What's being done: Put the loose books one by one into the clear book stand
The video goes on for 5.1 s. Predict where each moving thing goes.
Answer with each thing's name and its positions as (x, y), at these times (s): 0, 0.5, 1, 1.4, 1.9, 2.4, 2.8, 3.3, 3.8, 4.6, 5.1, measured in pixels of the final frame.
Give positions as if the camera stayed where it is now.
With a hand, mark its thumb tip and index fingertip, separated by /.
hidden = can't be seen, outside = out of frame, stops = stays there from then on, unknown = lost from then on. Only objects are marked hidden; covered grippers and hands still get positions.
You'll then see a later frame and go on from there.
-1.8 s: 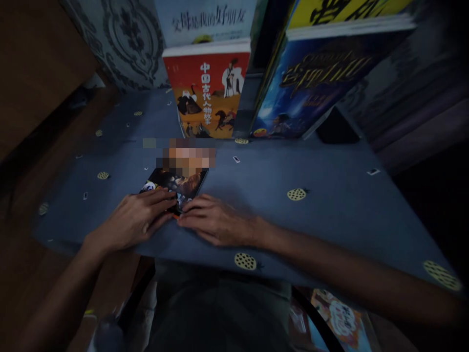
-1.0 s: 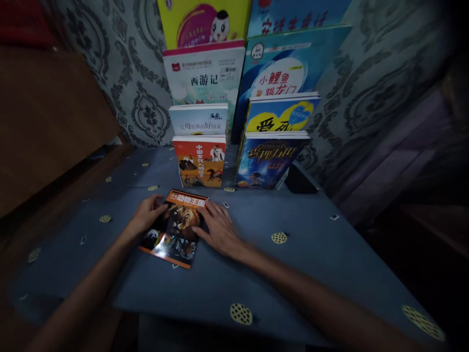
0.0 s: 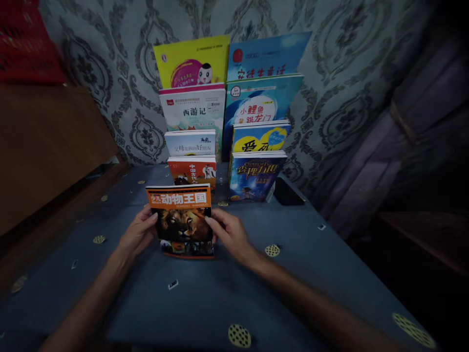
orange and black animal book with a lion cover: (184, 224) (185, 222) (189, 212) (190, 204) (192, 186) (195, 171) (194, 173) (193, 174) (194, 175) (195, 180) (195, 180)
left hand: (160, 215)/(164, 204) (162, 217)/(167, 213) (168, 208)/(174, 204) (172, 205)/(177, 201) (176, 188)/(179, 183) (179, 174)/(180, 169) (178, 176)/(179, 171) (178, 179)/(180, 172) (177, 180)/(177, 179) (176, 177)/(173, 172) (169, 170)/(172, 154)
right hand: (204, 220)/(206, 229) (211, 229)/(207, 233) (212, 214)/(209, 217) (213, 207)/(207, 207) (213, 189)/(209, 189) (217, 174)/(212, 174) (216, 174)/(211, 174) (213, 177)/(211, 179) (215, 180)/(215, 183) (215, 183)/(214, 185) (215, 184)/(213, 184)

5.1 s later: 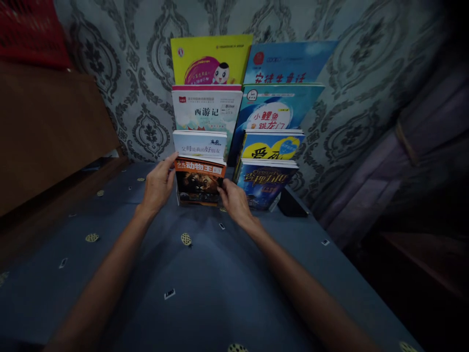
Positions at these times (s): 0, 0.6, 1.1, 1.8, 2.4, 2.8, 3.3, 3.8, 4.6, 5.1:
left hand: (174, 171)/(178, 153) (176, 171)/(179, 157) (181, 173)/(178, 162) (181, 173)/(182, 167) (181, 172)/(183, 166) (181, 175)/(182, 162) (184, 170)/(178, 148) (182, 169)/(182, 152) (181, 171)/(183, 161) (182, 172)/(178, 151)
right hand: (220, 189)/(218, 189) (218, 190)/(218, 191) (216, 175)/(220, 163) (220, 172)/(216, 161) (223, 174)/(217, 158) (214, 173)/(219, 157) (216, 160)/(214, 156) (221, 159)/(214, 156) stops

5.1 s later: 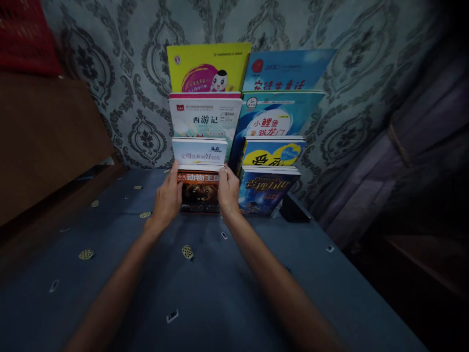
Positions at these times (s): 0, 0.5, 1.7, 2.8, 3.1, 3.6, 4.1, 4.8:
left hand: (180, 182)/(176, 160) (180, 181)/(178, 161) (180, 182)/(179, 164) (174, 184)/(176, 166) (167, 185)/(172, 169) (178, 183)/(171, 161) (185, 167)/(179, 149) (189, 171)/(182, 150)
right hand: (221, 167)/(215, 161) (220, 168)/(217, 161) (215, 173)/(219, 160) (214, 170)/(218, 160) (212, 178)/(219, 163) (213, 183)/(223, 166) (210, 165)/(216, 153) (209, 165)/(218, 154)

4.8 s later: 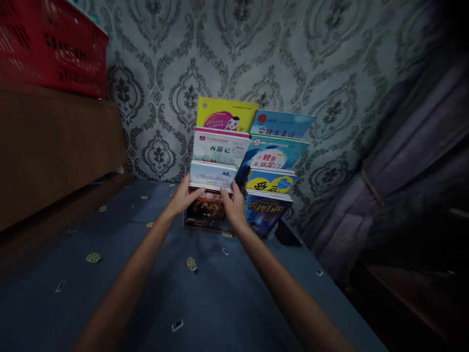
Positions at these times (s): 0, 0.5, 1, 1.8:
right hand: (221, 186)/(227, 176) (222, 187)/(228, 175) (227, 214)/(233, 194) (238, 249)/(231, 235)

